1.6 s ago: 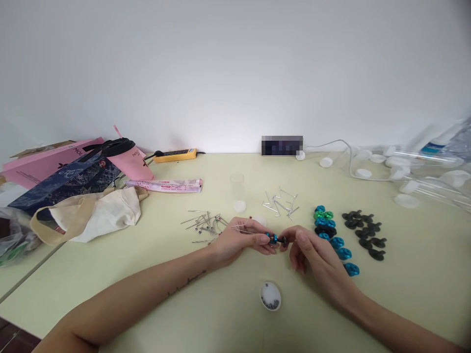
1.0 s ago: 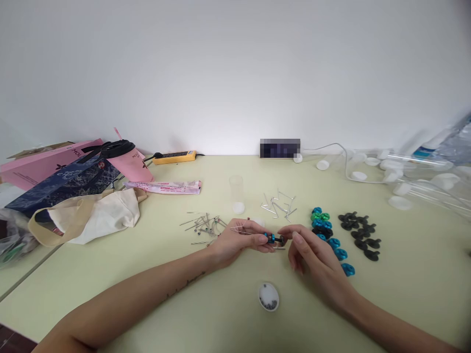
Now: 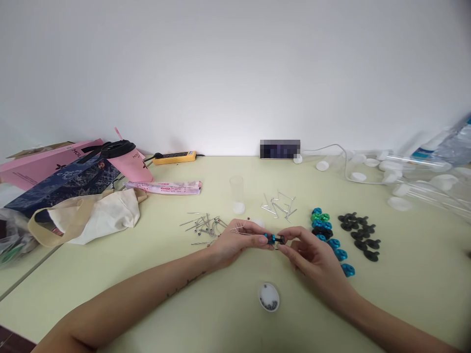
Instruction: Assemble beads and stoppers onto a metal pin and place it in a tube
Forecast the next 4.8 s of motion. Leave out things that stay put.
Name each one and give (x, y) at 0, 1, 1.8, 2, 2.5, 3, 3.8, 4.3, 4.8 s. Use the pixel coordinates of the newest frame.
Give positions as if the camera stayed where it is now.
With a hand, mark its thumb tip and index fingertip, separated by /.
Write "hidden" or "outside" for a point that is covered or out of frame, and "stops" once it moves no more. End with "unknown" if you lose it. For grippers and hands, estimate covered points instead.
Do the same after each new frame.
right hand: (281, 244)/(279, 240) (281, 245)/(280, 241) (281, 246)/(279, 242) (281, 246)/(279, 242) (281, 245)/(279, 242) (281, 244)/(278, 238) (281, 247)/(280, 242) (282, 246)/(280, 251) (283, 248)/(280, 246)

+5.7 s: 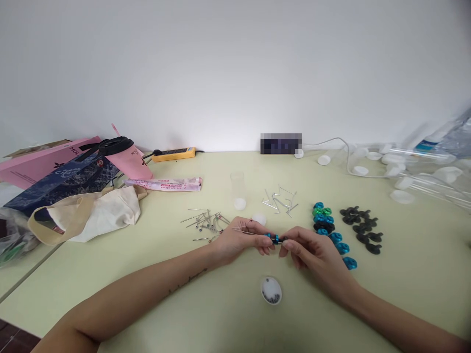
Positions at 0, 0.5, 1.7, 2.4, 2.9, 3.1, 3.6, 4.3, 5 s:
left hand: (273, 243)/(274, 239) (272, 238)/(274, 235) (271, 235)/(272, 232) stops
right hand: (284, 238)/(281, 250) (297, 227)/(281, 233) (293, 231)/(282, 229) stops

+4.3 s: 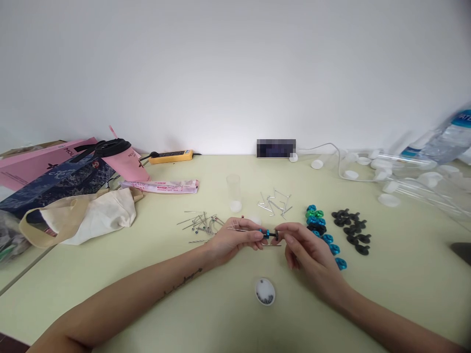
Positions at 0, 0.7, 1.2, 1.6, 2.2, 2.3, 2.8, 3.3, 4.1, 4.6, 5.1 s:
right hand: (287, 235)/(277, 231) (286, 235)/(275, 231) (288, 236)/(276, 229) (287, 236)/(275, 229) (286, 236)/(275, 230) (286, 236)/(275, 230) (277, 243)/(274, 233) (277, 243)/(272, 243) (293, 231)/(273, 234) (295, 230)/(273, 230) (294, 229)/(272, 228)

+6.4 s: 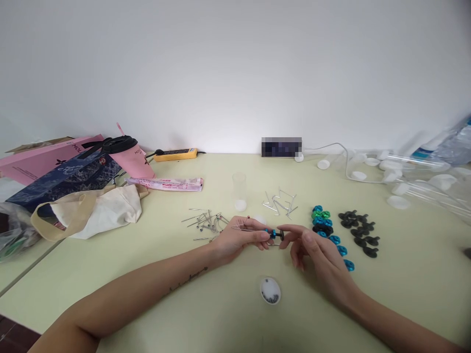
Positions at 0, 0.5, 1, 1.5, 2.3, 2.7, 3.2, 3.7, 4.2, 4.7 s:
left hand: (270, 237)/(273, 233) (270, 236)/(273, 233) (270, 236)/(273, 233) (273, 242)/(275, 239) stops
right hand: (300, 230)/(278, 227) (300, 231)/(279, 226) (300, 231)/(278, 227) (281, 244)/(279, 241) (283, 245)/(280, 247) (284, 243)/(279, 235) (285, 243)/(280, 239) (285, 241)/(280, 246) (286, 237)/(280, 242) (285, 243)/(280, 240)

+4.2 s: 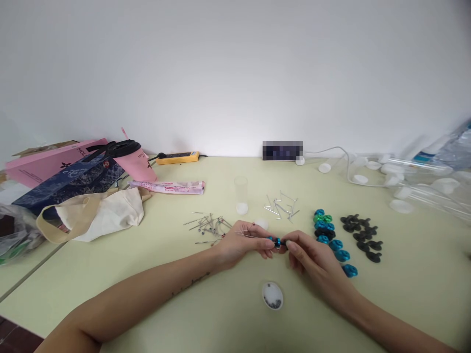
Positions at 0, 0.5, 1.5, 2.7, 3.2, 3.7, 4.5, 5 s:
right hand: (288, 241)/(281, 246) (287, 247)/(282, 244) (287, 248)/(283, 245) (299, 238)/(282, 238) (301, 237)/(281, 236) (301, 236)/(282, 236) (286, 247)/(282, 255) (284, 249)/(280, 251)

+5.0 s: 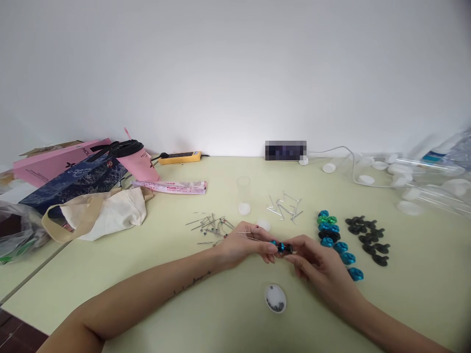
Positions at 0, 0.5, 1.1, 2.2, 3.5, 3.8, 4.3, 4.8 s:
right hand: (287, 250)/(284, 253) (285, 248)/(285, 252) (288, 246)/(290, 263) (286, 251)/(286, 251) (290, 248)/(285, 244) (291, 249)/(286, 248) (290, 247)/(285, 250) (299, 241)/(285, 237)

